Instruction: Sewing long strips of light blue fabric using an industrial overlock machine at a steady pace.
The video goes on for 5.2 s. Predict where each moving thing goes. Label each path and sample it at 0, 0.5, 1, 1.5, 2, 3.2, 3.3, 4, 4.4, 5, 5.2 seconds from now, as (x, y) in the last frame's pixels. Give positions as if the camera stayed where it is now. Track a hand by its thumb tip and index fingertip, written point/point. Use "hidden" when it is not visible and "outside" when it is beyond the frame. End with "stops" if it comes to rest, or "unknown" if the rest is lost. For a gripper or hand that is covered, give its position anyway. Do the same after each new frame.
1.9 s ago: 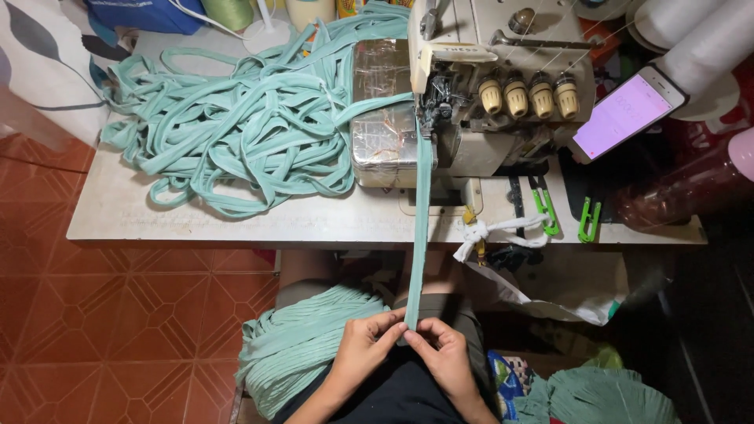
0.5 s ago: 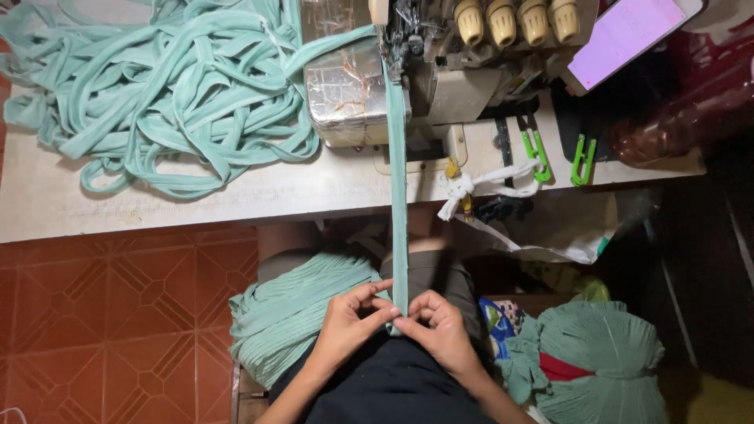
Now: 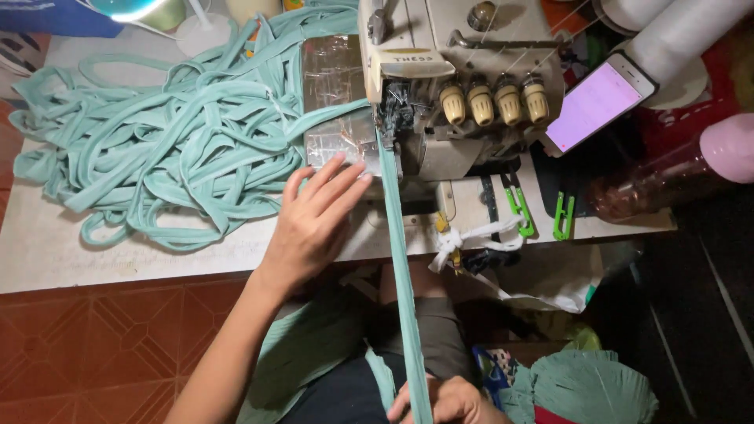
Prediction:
light blue fabric strip: (402, 271) (393, 237) (392, 205) (389, 190) (382, 183) (386, 222) (386, 223) (386, 233) (387, 233) (392, 236) (395, 242)
left hand: (357, 210)/(367, 181) (362, 187)/(385, 169) (361, 191)/(383, 168) (366, 197)/(385, 168) (361, 200)/(379, 165) (376, 319)/(381, 289) (376, 320)/(382, 292) (380, 328)/(380, 300) (380, 331)/(375, 297) (375, 322)/(371, 286) (343, 251)/(346, 231)
right hand: outside (396, 350)/(394, 359) (390, 275)/(404, 284) (387, 224)/(384, 233) (378, 197)/(381, 198) (383, 323)/(387, 322) (381, 325)/(384, 324) (385, 335)/(390, 336) (387, 337)/(399, 328) (393, 335)/(385, 330) (395, 351)/(392, 344)

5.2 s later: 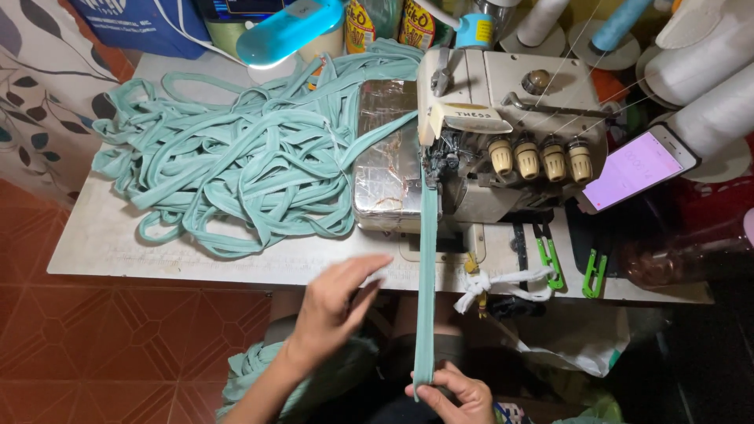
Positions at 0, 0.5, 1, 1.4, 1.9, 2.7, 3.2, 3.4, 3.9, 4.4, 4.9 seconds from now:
light blue fabric strip: (426, 277) (423, 274) (426, 251) (428, 228) (424, 223) (428, 218) (429, 197) (437, 193) (398, 110) (296, 113) (289, 163)
left hand: (383, 280)/(390, 261) (405, 220)/(427, 204) (402, 223)/(428, 206) (403, 223)/(426, 205) (400, 220)/(424, 204) (407, 224)/(429, 209) (403, 214)/(428, 199) (411, 213)/(435, 195) (391, 145)/(399, 134) (223, 94)/(215, 90) (288, 320)/(279, 325)
right hand: (416, 387)/(413, 379) (412, 389)/(409, 384) (417, 341)/(413, 339) (420, 293)/(417, 290) (417, 278)/(414, 272) (426, 250)/(417, 257) (435, 205)/(430, 230) (449, 203)/(442, 231) (437, 246)/(429, 273) (415, 259)/(414, 287) (358, 357)/(367, 368)

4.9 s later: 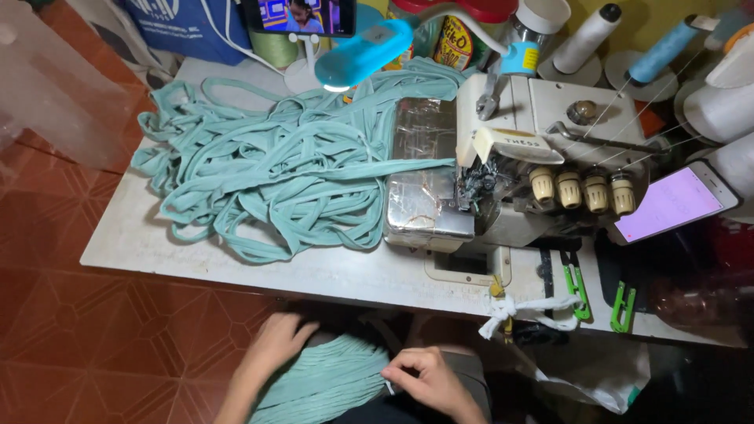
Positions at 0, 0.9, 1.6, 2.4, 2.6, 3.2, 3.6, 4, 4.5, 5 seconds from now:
light blue fabric strip: hidden hidden hidden hidden hidden (313, 364) (290, 360) (368, 333) (389, 356) (334, 332)
left hand: (309, 325)/(298, 330) (341, 312)/(325, 302) (335, 352)/(321, 350) (325, 360)/(312, 356) (318, 356)/(312, 357) (289, 379)/(281, 368) (197, 391)/(184, 401) (198, 348)/(213, 350) (357, 354)/(348, 355) (207, 338)/(215, 334)
right hand: (383, 369)/(391, 382) (382, 376)/(382, 381) (379, 382)/(380, 386) (330, 376)/(326, 339) (343, 366)/(337, 344) (343, 365)/(347, 363) (395, 332)/(384, 326) (412, 338)/(409, 332) (450, 371)/(434, 358) (483, 340)/(485, 327)

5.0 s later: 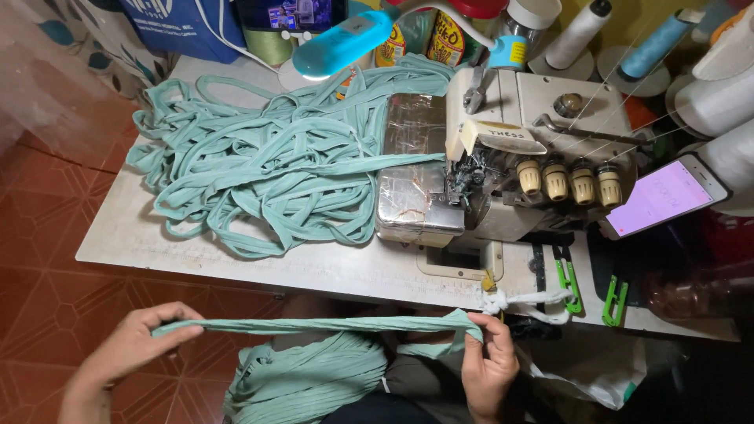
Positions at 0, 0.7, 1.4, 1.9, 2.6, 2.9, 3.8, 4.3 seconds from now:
light blue fabric strip: (324, 324) (318, 301) (359, 264) (375, 268) (450, 332) (447, 278) (471, 278) (462, 278)
left hand: (198, 331)/(206, 327) (146, 269)/(154, 260) (301, 182)/(304, 168) (356, 206)/(365, 178) (456, 322)/(437, 317) (446, 191)/(431, 185) (406, 210)/(416, 211) (417, 197)/(416, 191)
right hand: (472, 330)/(473, 318) (467, 337)/(470, 334) (434, 339)/(429, 341) (425, 346)/(426, 335) (420, 343)/(410, 346) (447, 338)/(441, 317) (500, 335)/(507, 333) (502, 340)/(499, 351)

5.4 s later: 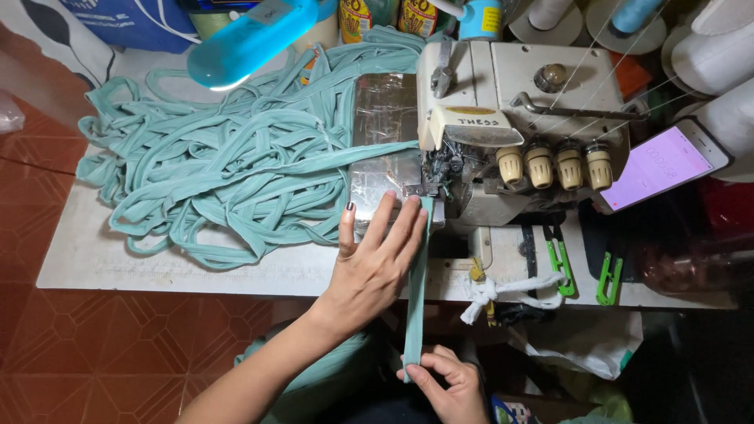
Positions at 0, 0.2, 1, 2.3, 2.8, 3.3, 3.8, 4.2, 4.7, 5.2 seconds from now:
light blue fabric strip: (416, 294) (417, 296) (423, 287) (432, 238) (438, 252) (420, 298) (420, 328) (421, 326) (425, 331) (434, 316)
left hand: (391, 251)/(423, 211) (396, 249)/(422, 212) (408, 251)/(429, 203) (405, 254)/(430, 216) (412, 260)/(431, 214) outside/(395, 395) outside outside outside (413, 257)/(431, 233)
right hand: (406, 367)/(400, 370) (406, 371)/(401, 371) (413, 366)/(407, 375) (424, 254)/(435, 252) (426, 292)/(439, 279) (409, 401)/(410, 385) outside outside outside outside

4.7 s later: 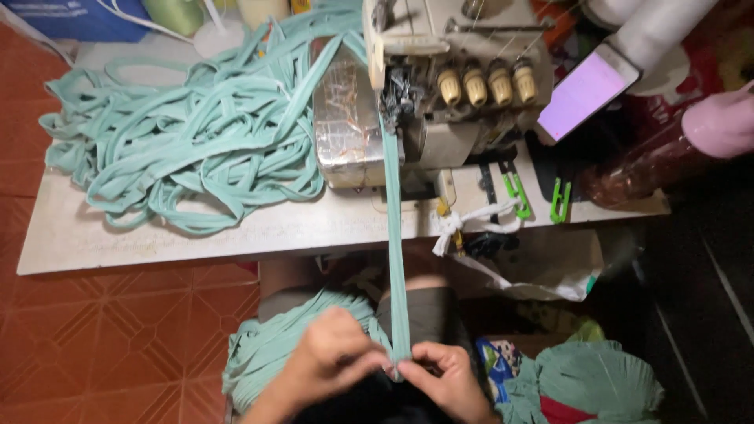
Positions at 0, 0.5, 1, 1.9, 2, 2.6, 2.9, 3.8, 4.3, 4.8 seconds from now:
light blue fabric strip: (395, 247) (403, 238) (404, 215) (395, 158) (394, 159) (394, 198) (398, 216) (399, 238) (397, 237) (412, 239)
left hand: (387, 351)/(379, 346) (376, 183)/(388, 153) (371, 171)/(390, 145) (369, 162)/(388, 140) (368, 162)/(388, 139) (386, 276)/(381, 253) (394, 310)/(387, 301) (394, 351)/(392, 353) (391, 356)/(398, 353) (343, 242)/(359, 227)
right hand: (399, 366)/(397, 373) (424, 375)/(433, 387) (407, 297)/(415, 309) (392, 186)/(396, 198) (390, 182)/(395, 191) (391, 276)/(389, 266) (401, 306)/(401, 299) (400, 348)/(395, 334) (402, 353)/(388, 341) (423, 373)/(417, 364)

